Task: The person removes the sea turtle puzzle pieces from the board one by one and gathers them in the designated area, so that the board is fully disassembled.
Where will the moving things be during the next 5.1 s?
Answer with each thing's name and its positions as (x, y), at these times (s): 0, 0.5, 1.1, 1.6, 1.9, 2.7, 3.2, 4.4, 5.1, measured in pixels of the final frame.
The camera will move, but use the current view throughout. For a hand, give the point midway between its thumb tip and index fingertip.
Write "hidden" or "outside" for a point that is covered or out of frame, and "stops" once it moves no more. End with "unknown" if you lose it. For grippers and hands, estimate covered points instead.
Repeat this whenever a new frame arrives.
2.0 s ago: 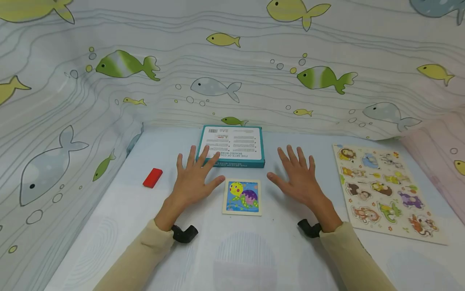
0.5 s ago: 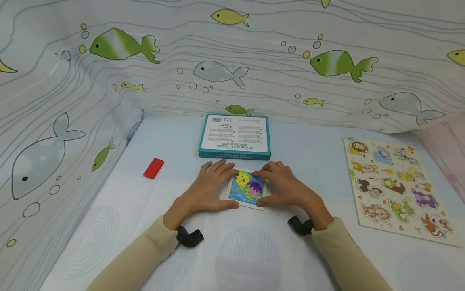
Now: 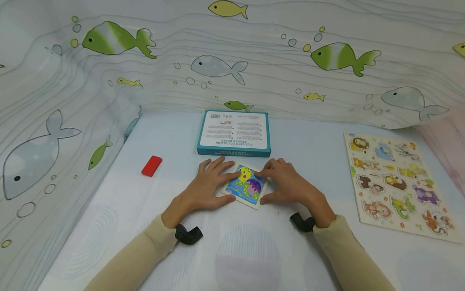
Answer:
blue and yellow corner puzzle piece: (244, 172) (252, 174) (251, 175) (251, 175) (251, 175) (252, 175) (252, 174) (250, 171) (276, 154)
blue and yellow edge puzzle piece: (252, 177) (256, 181) (256, 182) hidden hidden hidden hidden (259, 183) (259, 183)
blue and purple corner puzzle piece: (259, 182) (262, 190) stops
left hand: (234, 186) (235, 190) (237, 195) unknown
right hand: (253, 189) (257, 193) (250, 179) (249, 177) (249, 178) (248, 177) (247, 177) (249, 171) (274, 152)

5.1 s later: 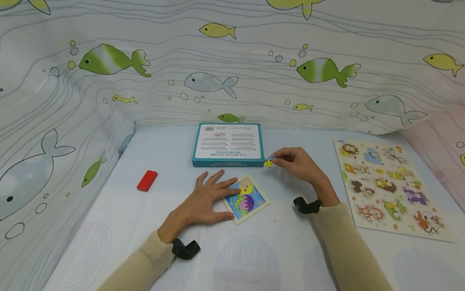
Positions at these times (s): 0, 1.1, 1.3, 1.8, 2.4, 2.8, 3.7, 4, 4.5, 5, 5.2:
blue and yellow corner puzzle piece: (270, 162) (283, 158) (283, 159) (277, 153) (276, 149) stops
blue and yellow edge puzzle piece: (254, 191) (254, 191) (254, 191) (254, 191) (254, 191) (254, 191) (253, 188) (249, 186) stops
blue and purple corner puzzle piece: (259, 199) (259, 199) (259, 199) (259, 199) (259, 199) (260, 198) (260, 194) (258, 191) stops
right hand: (268, 160) (276, 158) (276, 160) (273, 153) (271, 147) (275, 148) (274, 145) (274, 149) (257, 179) (251, 189) (249, 188)

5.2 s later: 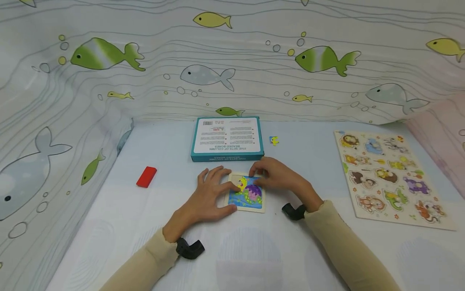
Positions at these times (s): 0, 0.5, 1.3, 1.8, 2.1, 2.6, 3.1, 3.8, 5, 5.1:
blue and yellow edge puzzle piece: (246, 181) (247, 182) (247, 182) (247, 182) (248, 182) (246, 180) (246, 179) (273, 152) (289, 142) (289, 142)
right hand: (248, 183) (241, 182) (242, 182) (243, 182) (242, 181) (241, 179) (243, 180) (271, 151) (285, 142) (285, 143)

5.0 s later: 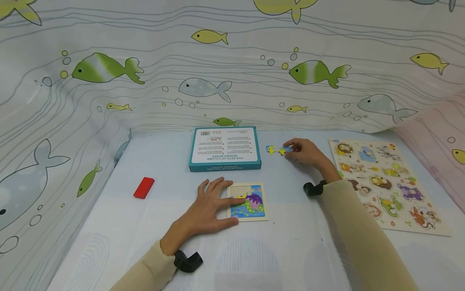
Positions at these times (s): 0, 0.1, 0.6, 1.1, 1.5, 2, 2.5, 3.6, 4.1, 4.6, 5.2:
right hand: (281, 151) (282, 151) (283, 151) (283, 149) (283, 148) (284, 148) (279, 161) (250, 193) (250, 195) (250, 194) (250, 190)

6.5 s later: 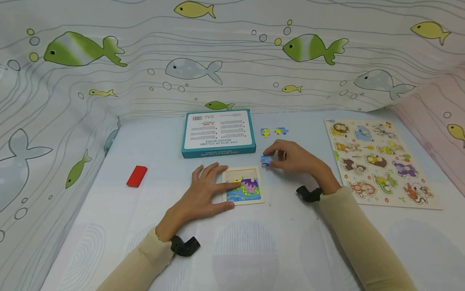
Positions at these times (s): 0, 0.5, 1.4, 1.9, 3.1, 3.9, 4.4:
blue and purple corner puzzle piece: (266, 161) (286, 151) (297, 145) (297, 140) (299, 131) stops
right hand: (263, 161) (284, 151) (293, 144) (292, 140) (293, 130) (251, 176) (250, 178)

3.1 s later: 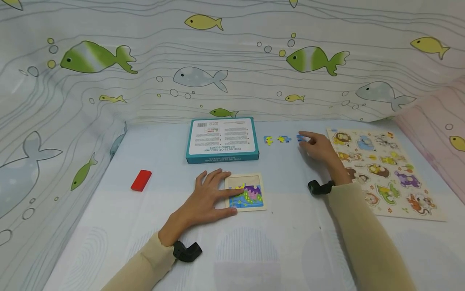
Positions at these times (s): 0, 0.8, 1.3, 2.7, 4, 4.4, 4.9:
right hand: (296, 138) (255, 182) (254, 184) (235, 192) (235, 192) (233, 190) (238, 183)

